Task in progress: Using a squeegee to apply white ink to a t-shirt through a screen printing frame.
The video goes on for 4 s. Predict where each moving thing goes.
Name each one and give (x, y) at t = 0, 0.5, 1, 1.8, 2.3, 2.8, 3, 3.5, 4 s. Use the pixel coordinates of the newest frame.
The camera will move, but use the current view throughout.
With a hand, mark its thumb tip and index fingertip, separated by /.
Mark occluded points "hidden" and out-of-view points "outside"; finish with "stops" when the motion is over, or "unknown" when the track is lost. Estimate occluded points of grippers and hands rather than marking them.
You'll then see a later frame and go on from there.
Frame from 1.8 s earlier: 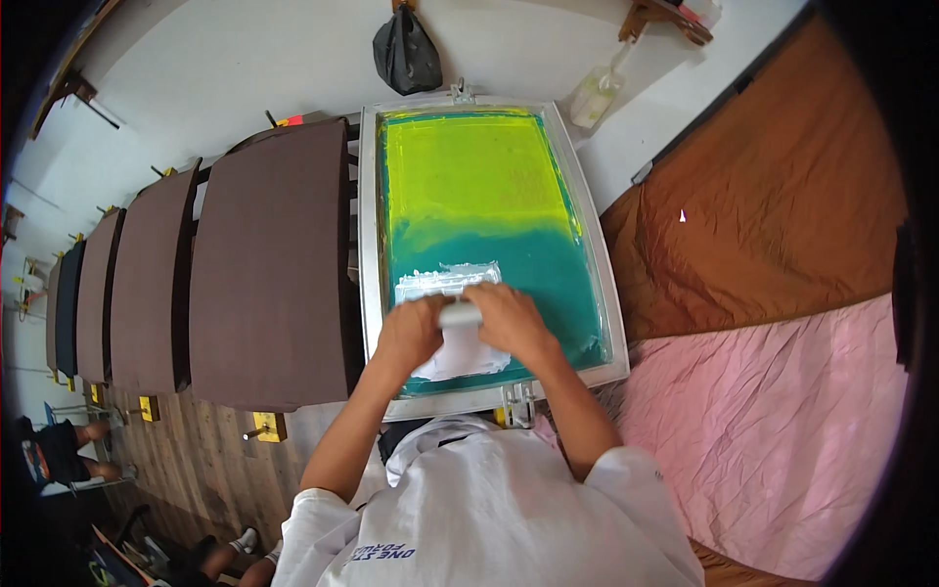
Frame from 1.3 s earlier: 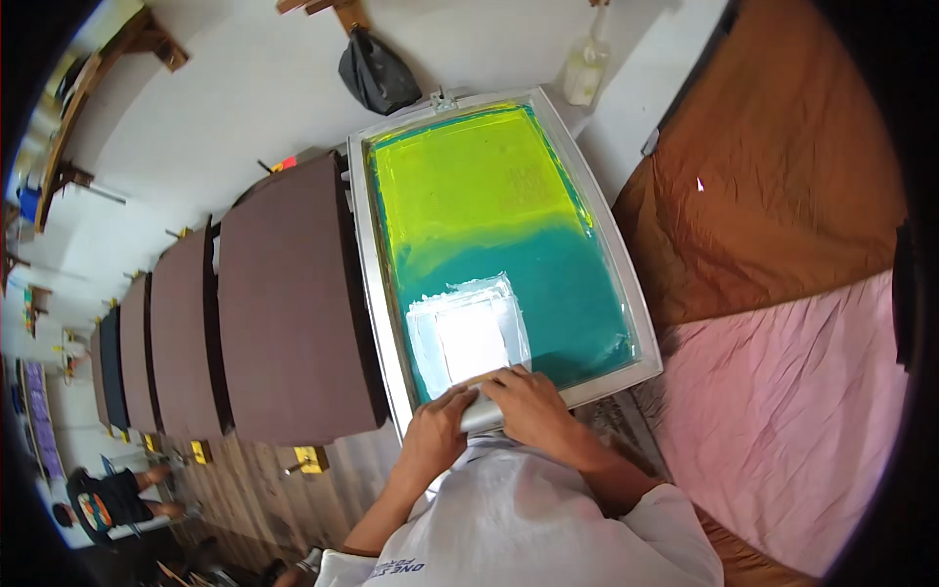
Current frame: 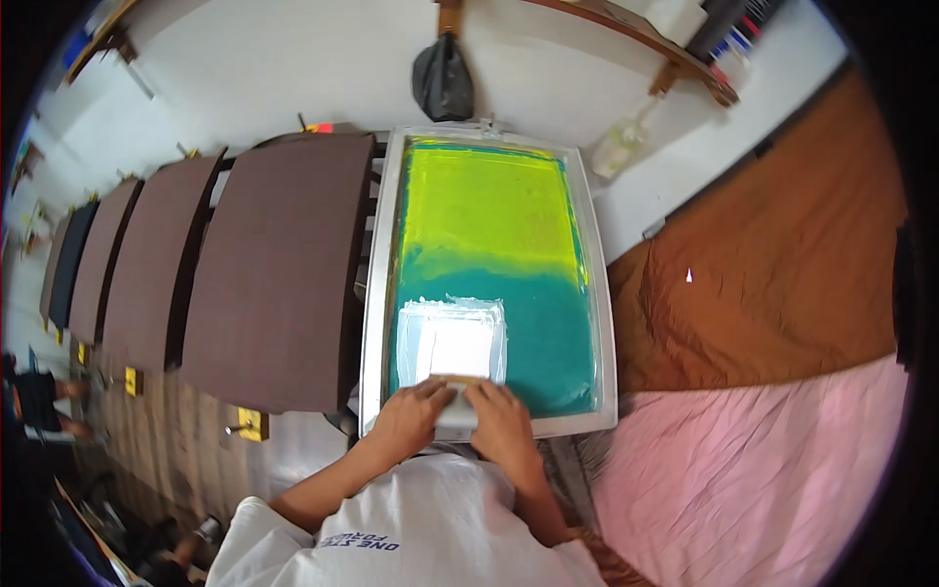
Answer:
squeegee with metal handle and yellow blade: (456, 405) (459, 340) (462, 367) (454, 351) (455, 423) (457, 393) (452, 418) (456, 351) (454, 347)
left hand: (422, 418)/(450, 392) (433, 351)/(450, 329) (432, 377)/(454, 357) (424, 359)/(445, 339) (424, 435)/(445, 410) (424, 408)/(449, 381) (425, 423)/(442, 405) (430, 363)/(444, 335) (425, 369)/(444, 334)
right hand: (483, 417)/(471, 395) (489, 353)/(467, 326) (488, 377)/(468, 354) (481, 360)/(462, 335) (482, 436)/(463, 409) (484, 413)/(468, 384) (480, 427)/(461, 402) (479, 359)/(460, 338) (476, 364)/(461, 336)

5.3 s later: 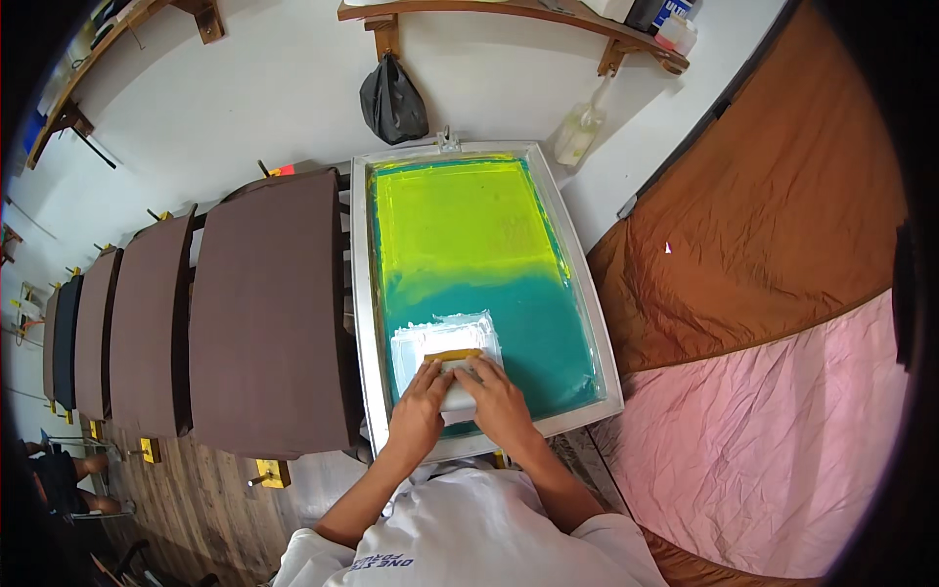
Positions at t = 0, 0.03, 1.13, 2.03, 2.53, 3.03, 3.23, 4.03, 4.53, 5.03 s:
squeegee with metal handle and yellow blade: (456, 379) (456, 382) (462, 402) (463, 415) (463, 418) (464, 433) (465, 433) (465, 428) (453, 336) (470, 427)
left hand: (430, 409)/(449, 373) (428, 409)/(447, 373) (432, 431)/(451, 392) (438, 442)/(453, 408) (437, 450)/(452, 413) (436, 460)/(454, 424) (435, 461)/(456, 423) (436, 449)/(453, 418) (425, 349)/(442, 328) (443, 444)/(460, 414)
right hand: (477, 394)/(458, 372) (475, 392)/(457, 372) (487, 416)/(462, 390) (489, 426)/(466, 403) (488, 439)/(464, 415) (491, 452)/(469, 422) (492, 447)/(469, 421) (494, 439)/(471, 419) (480, 341)/(460, 326) (500, 438)/(480, 415)

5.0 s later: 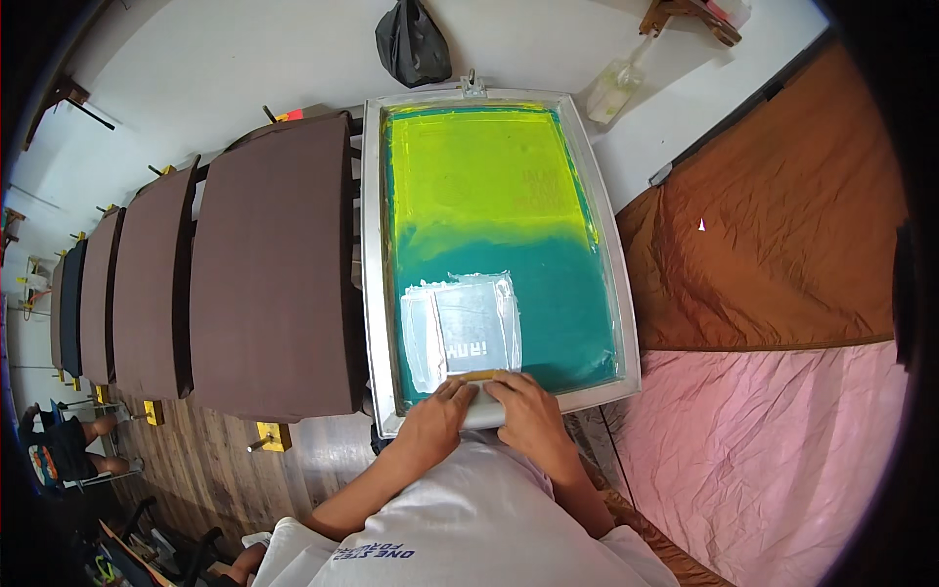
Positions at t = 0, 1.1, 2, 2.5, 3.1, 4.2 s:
squeegee with metal handle and yellow blade: (480, 399) (455, 317) (459, 353) (450, 355) (468, 316) (472, 373)
left hand: (450, 416)/(470, 385) (433, 332)/(455, 304) (430, 377)/(459, 340) (420, 373)/(435, 347) (437, 324)/(457, 309) (446, 393)/(462, 366)
right hand: (510, 413)/(491, 387) (487, 323)/(472, 302) (488, 362)/(475, 344) (479, 359)/(454, 341) (494, 325)/(478, 304) (504, 393)/(481, 361)

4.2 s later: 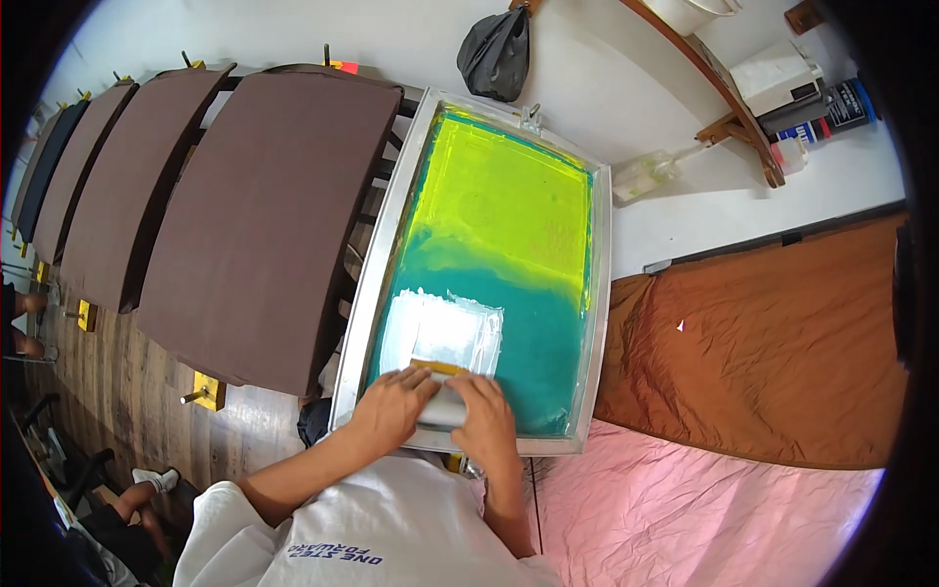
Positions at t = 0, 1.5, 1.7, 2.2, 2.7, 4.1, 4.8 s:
squeegee with metal handle and yellow blade: (440, 393) (447, 356) (438, 390) (432, 395) (418, 417) (434, 413) (437, 416)
left hand: (409, 405)/(433, 384) (409, 365)/(439, 347) (399, 403)/(432, 379) (409, 402)/(425, 384) (388, 430)/(421, 407) (395, 425)/(426, 402) (402, 422)/(428, 404)
right hand: (464, 421)/(453, 384) (471, 381)/(459, 347) (459, 415)/(449, 381) (460, 408)/(450, 390) (442, 425)/(437, 403) (457, 428)/(446, 406) (461, 430)/(448, 403)

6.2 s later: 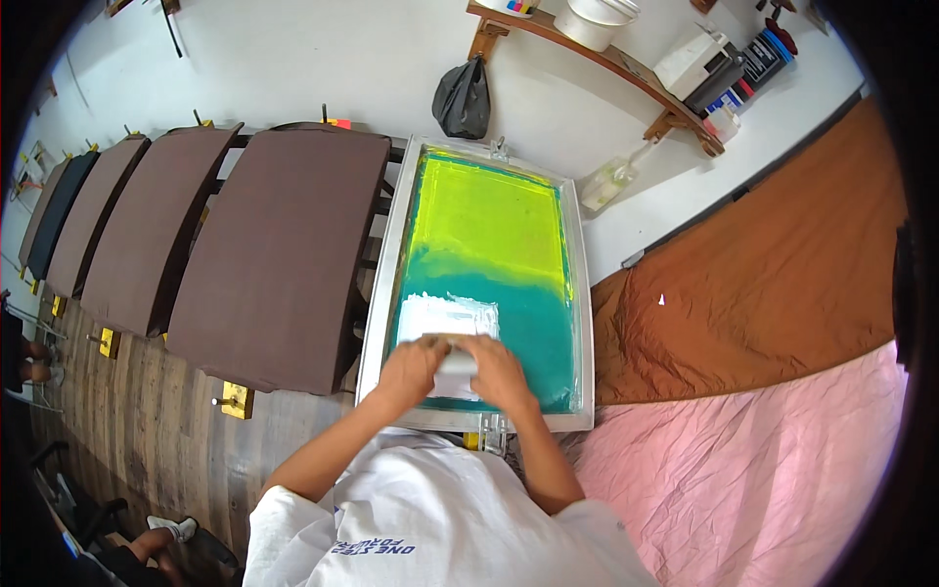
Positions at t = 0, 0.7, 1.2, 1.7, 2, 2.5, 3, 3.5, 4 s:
squeegee with metal handle and yellow blade: (456, 358) (470, 323) (462, 417) (459, 354) (455, 415) (456, 362) (455, 349) (453, 355) (454, 357)
left hand: (427, 367)/(442, 351) (441, 328)/(461, 316) (430, 423)/(455, 398) (430, 357)/(447, 343) (425, 429)/(449, 404) (431, 376)/(447, 350) (428, 363)/(450, 332) (424, 373)/(449, 343) (427, 375)/(451, 344)
right hand: (478, 370)/(462, 348) (495, 336)/(477, 314) (488, 431)/(470, 402) (480, 367)/(467, 344) (477, 436)/(465, 405) (473, 377)/(465, 352) (471, 365)/(462, 339) (473, 370)/(464, 341) (471, 375)/(461, 348)

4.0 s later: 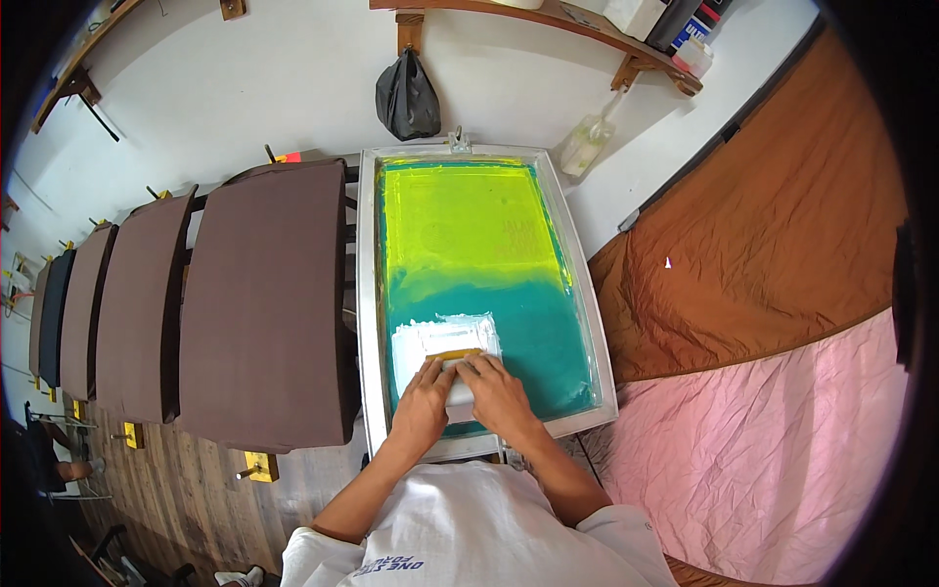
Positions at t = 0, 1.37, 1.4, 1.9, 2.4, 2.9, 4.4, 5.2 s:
squeegee with metal handle and yellow blade: (458, 377) (462, 390) (462, 388) (465, 392) (465, 400) (464, 409) (469, 434) (470, 396)
left hand: (434, 402)/(451, 366) (439, 417)/(453, 381) (439, 417)/(453, 381) (441, 421)/(456, 382) (441, 426)/(457, 391) (442, 433)/(456, 400) (443, 452)/(459, 419) (443, 407)/(459, 383)
right hand: (479, 391)/(463, 366) (486, 407)/(466, 378) (486, 406)/(467, 378) (488, 411)/(468, 387) (484, 421)/(471, 389) (487, 429)/(469, 401) (490, 439)/(474, 422) (494, 408)/(472, 382)

